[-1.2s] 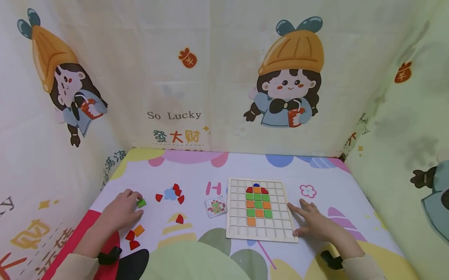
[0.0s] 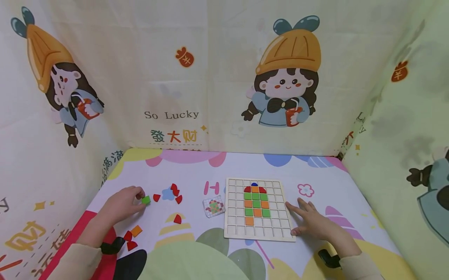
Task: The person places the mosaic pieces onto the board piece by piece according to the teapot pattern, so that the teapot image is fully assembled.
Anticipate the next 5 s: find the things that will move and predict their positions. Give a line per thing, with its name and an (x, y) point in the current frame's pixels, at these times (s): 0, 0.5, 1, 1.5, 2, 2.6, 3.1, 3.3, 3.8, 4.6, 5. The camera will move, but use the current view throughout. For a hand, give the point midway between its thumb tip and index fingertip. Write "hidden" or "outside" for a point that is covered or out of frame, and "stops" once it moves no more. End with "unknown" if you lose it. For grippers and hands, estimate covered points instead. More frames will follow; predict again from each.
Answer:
green square tile: (145, 200) (160, 201) (179, 207) (198, 209) (217, 210) (246, 220) (256, 221) stops
left hand: (142, 208) (158, 209) (176, 212) (195, 213) (215, 215) (246, 223) (255, 225) (255, 225) (257, 226) (238, 229) (215, 231)

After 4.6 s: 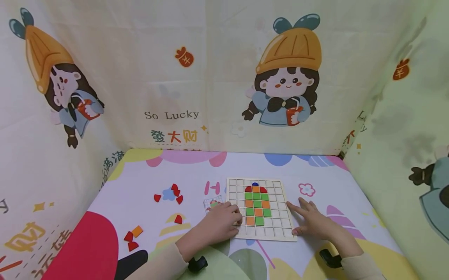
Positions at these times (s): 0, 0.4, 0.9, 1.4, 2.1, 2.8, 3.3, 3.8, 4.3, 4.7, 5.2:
orange square tile: (138, 231) (138, 231) (138, 231) (138, 231) (139, 232) (158, 227) (181, 222) (206, 218) (233, 220) (254, 221) (270, 224)
left hand: (239, 230) (216, 231) (180, 231) (151, 235) (141, 240) (161, 236) (180, 230) (208, 224) (236, 222) (255, 222) (269, 228)

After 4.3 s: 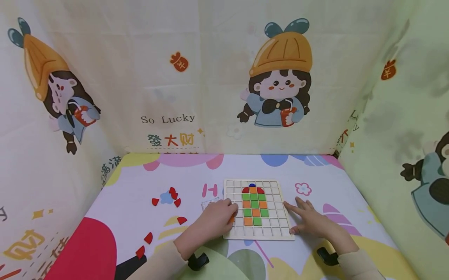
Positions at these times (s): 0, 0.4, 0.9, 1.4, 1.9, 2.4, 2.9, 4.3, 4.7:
orange square tile: (231, 220) (252, 221) (267, 223) stops
red quarter-circle tile: (140, 252) (140, 252) (140, 252) (140, 252) (140, 252) (140, 252) (140, 252) (139, 251) (130, 252)
left hand: (234, 223) (252, 222) (267, 228) (268, 226) (267, 227) (267, 227) (250, 227) (139, 262) (139, 262)

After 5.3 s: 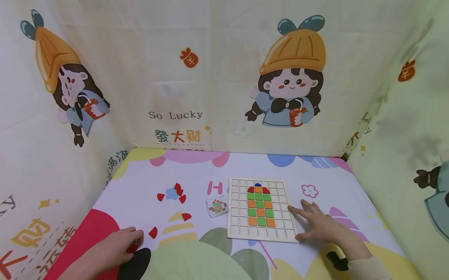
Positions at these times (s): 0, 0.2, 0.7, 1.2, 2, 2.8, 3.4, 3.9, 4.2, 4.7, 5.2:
red quarter-circle tile: (132, 249) (145, 241) (178, 223) (204, 211) (242, 208) stops
red quarter-circle tile: (186, 216) (186, 216) (186, 216) (186, 216) (186, 216) (186, 216) (186, 216) (185, 216) (184, 216) (184, 216) (200, 208)
left hand: (136, 258) (143, 252) (178, 226) (205, 211) (241, 208) (246, 211) (237, 208) (197, 208) (187, 218) (184, 223) (198, 208)

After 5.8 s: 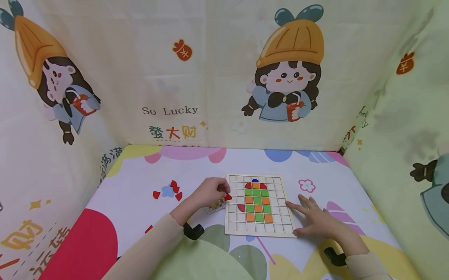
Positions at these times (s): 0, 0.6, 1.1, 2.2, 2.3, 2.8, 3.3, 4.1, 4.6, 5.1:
red quarter-circle tile: (148, 229) (148, 229) (148, 229) hidden hidden hidden (150, 232) (147, 233) (176, 208) (201, 198)
red quarter-circle tile: (227, 198) (240, 198) stops
left hand: (227, 196) (242, 197) (244, 202) (214, 202) (206, 203) (171, 218) (149, 239) (147, 240) (176, 211) (199, 199)

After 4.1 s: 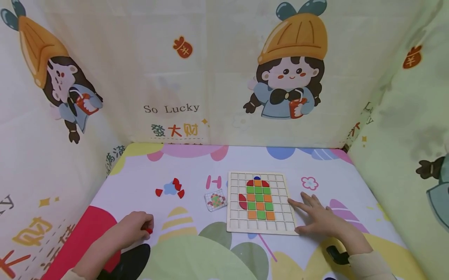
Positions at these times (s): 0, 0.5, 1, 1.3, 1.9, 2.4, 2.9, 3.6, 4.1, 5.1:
red quarter-circle tile: (149, 230) (178, 206) (203, 196) (220, 195) (233, 196) stops
left hand: (150, 237) (178, 209) (201, 197) (218, 195) (234, 196) (236, 195) (232, 200) (218, 193) (187, 192) (179, 199)

